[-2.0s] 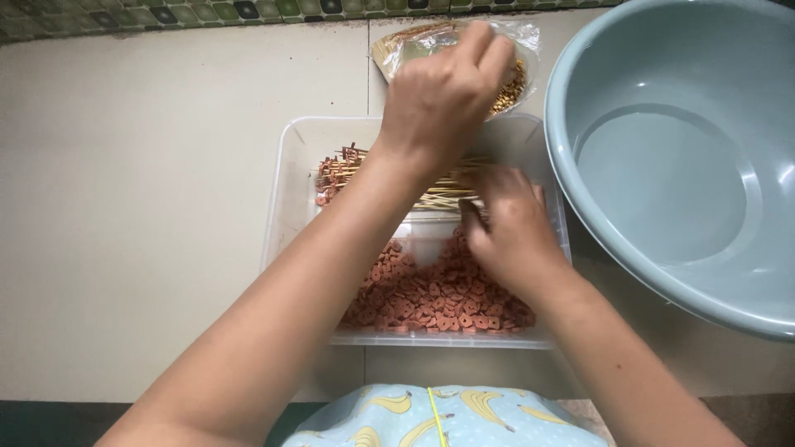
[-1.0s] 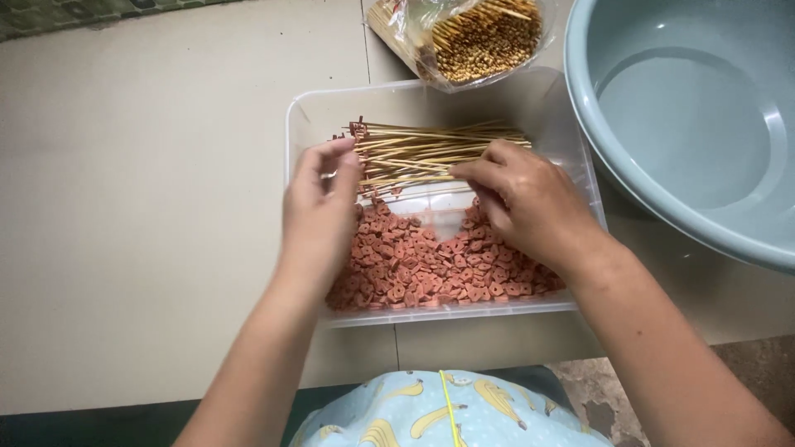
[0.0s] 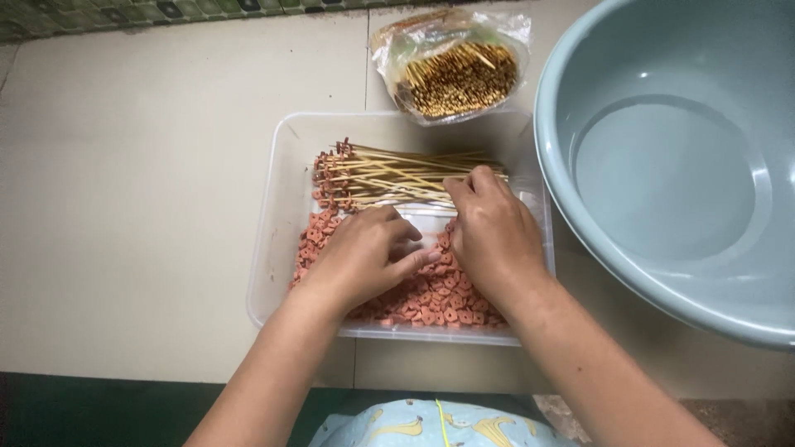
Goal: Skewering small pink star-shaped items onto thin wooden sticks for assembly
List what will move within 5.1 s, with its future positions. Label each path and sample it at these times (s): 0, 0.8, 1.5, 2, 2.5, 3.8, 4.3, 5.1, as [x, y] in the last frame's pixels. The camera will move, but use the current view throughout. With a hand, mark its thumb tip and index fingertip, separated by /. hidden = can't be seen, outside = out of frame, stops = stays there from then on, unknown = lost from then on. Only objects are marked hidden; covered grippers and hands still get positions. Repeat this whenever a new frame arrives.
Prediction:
thin wooden skewer: [435, 181] [430, 176] [432, 172] [418, 171] stops
left hand: [435, 258]/[416, 243] [440, 291]/[434, 227] [421, 299]/[428, 274] [422, 282]/[413, 272] [413, 269]/[413, 272] [400, 320]/[410, 301] [404, 305]/[403, 297] [405, 264]/[423, 253]
right hand: [468, 214]/[447, 190] [469, 206]/[443, 189] [470, 197]/[446, 181] [458, 192]/[438, 181] [461, 204]/[433, 174] stops

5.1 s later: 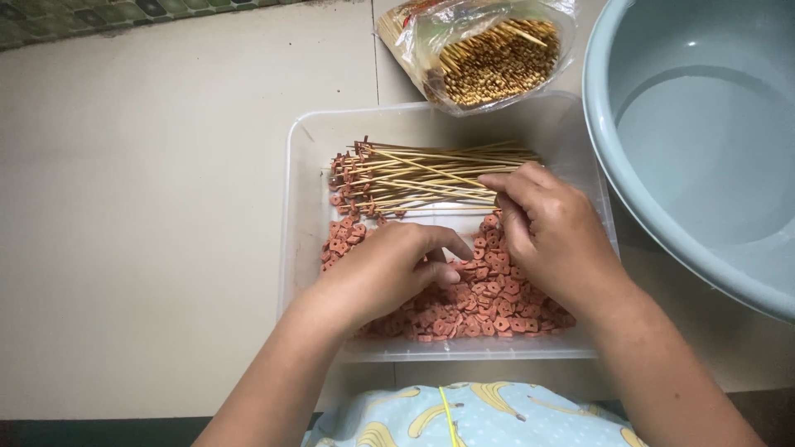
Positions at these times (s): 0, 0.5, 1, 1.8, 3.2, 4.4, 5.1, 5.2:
small pink star-shaped piece: hidden hidden hidden [356, 144] [374, 148] hidden hidden hidden
left hand: [453, 276]/[470, 262] [460, 248]/[458, 241] [448, 254]/[457, 229] [369, 151]/[346, 126] [410, 158]/[383, 138] [404, 139]/[404, 154] [455, 50]/[471, 53] [492, 42]/[477, 40]
right hand: [509, 203]/[481, 178] [513, 206]/[484, 177] [512, 206]/[484, 178] [500, 214]/[465, 172] [501, 212]/[469, 176] [511, 205]/[481, 180] [509, 213]/[477, 189] [508, 215]/[477, 190]

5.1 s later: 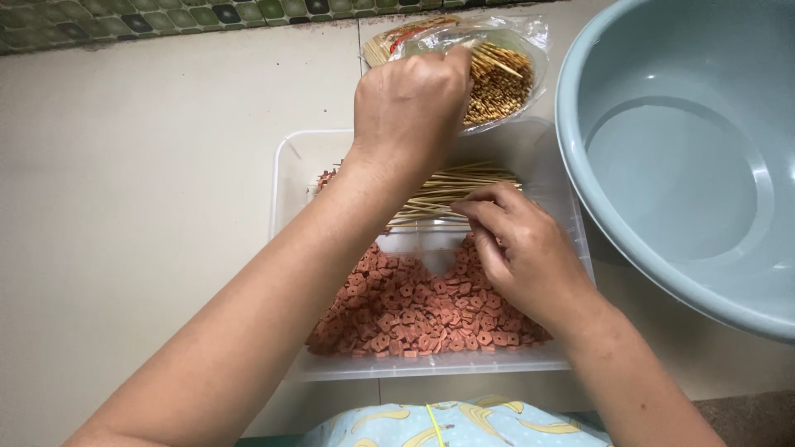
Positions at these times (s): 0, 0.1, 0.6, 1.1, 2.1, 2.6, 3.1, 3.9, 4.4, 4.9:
thin wooden skewer: hidden hidden hidden [586, 177] [402, 219] [396, 191] [401, 229] [429, 214] [427, 217] [424, 218]
left hand: [432, 77]/[447, 81] [466, 71]/[452, 69] [485, 77]/[489, 85] [652, 201]/[614, 194] [342, 208]/[328, 213] [323, 95]/[322, 108] [321, 218]/[287, 223] [423, 317]/[409, 277] [404, 298]/[405, 291] [417, 309]/[437, 306]
right hand: [485, 229]/[454, 207] [484, 232]/[454, 207] [488, 237]/[460, 213] [511, 200]/[499, 201] [474, 248]/[455, 233] [454, 270]/[470, 291] [487, 250]/[484, 256] [467, 226]/[455, 226] [466, 233]/[455, 232] [465, 234]/[452, 232]

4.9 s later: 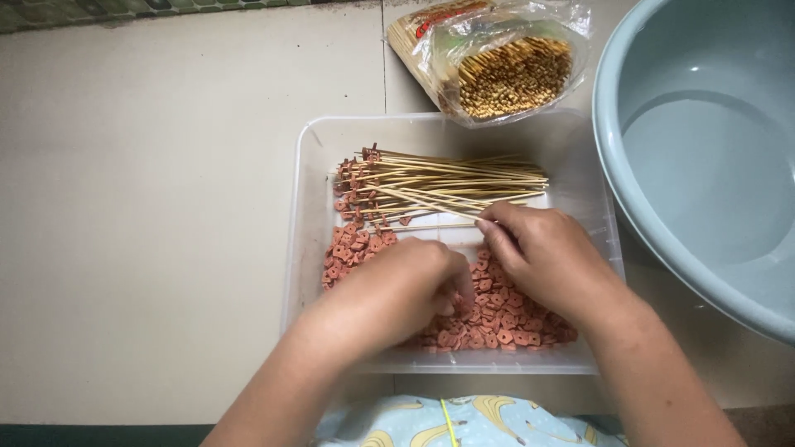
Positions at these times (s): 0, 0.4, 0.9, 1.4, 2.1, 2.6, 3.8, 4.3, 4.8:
thin wooden skewer: [450, 210] [457, 183] [444, 186] [447, 185] [450, 190] [448, 191] [457, 193] [468, 206] hidden
left hand: [442, 303]/[461, 300] [390, 170]/[396, 158] [368, 153]/[366, 129] [367, 144]/[359, 128] [368, 152]/[369, 135] [375, 152]/[376, 141] [402, 167]/[392, 129] [443, 213]/[457, 217] [419, 154]/[424, 166]
right hand: [493, 228]/[479, 225] [509, 213]/[483, 194] [508, 231]/[463, 184] [508, 231]/[466, 184] [511, 235]/[465, 190] [517, 235]/[465, 189] [502, 221]/[478, 194] [489, 212]/[470, 201] [518, 199]/[510, 140]

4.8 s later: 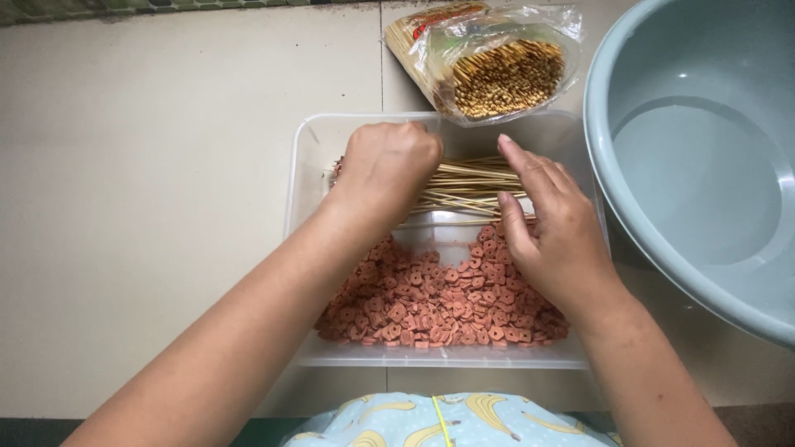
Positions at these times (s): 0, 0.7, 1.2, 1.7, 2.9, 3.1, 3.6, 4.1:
left hand: [412, 153]/[417, 165] [493, 122]/[470, 136] [494, 54]/[496, 65] [493, 44]/[496, 68] [521, 46]/[535, 47] [591, 36]/[596, 32] [564, 202]/[556, 163] [375, 115]/[388, 123]
right hand: [507, 198]/[500, 140] [499, 207]/[508, 134] [508, 206]/[491, 167] [507, 214]/[488, 190] [508, 210]/[485, 196] [505, 202]/[480, 190] [524, 199]/[536, 161] [527, 213]/[484, 166]

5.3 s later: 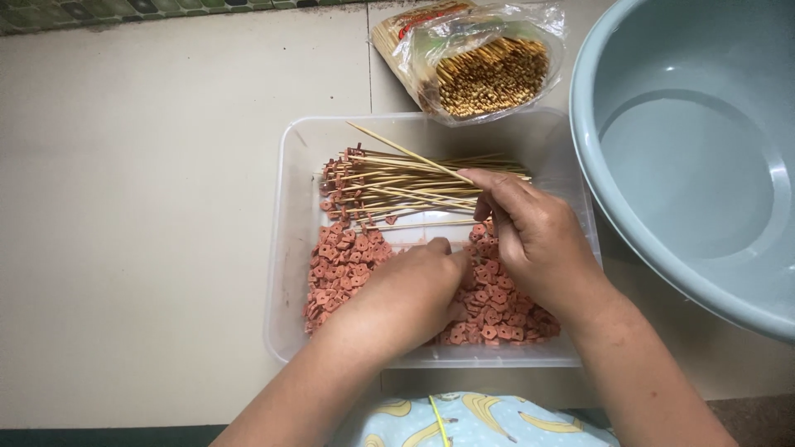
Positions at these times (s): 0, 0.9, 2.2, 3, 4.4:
thin wooden skewer: [435, 165] [431, 170] [428, 166] [429, 166] [455, 165]
left hand: [456, 313]/[457, 277] [450, 277]/[449, 273] [483, 343]/[504, 311] [470, 314]/[502, 305] [462, 272]/[479, 265]
right hand: [512, 218]/[465, 173] [503, 219]/[458, 179] [496, 207]/[458, 177] [487, 205]/[458, 177] [503, 210]/[470, 173]

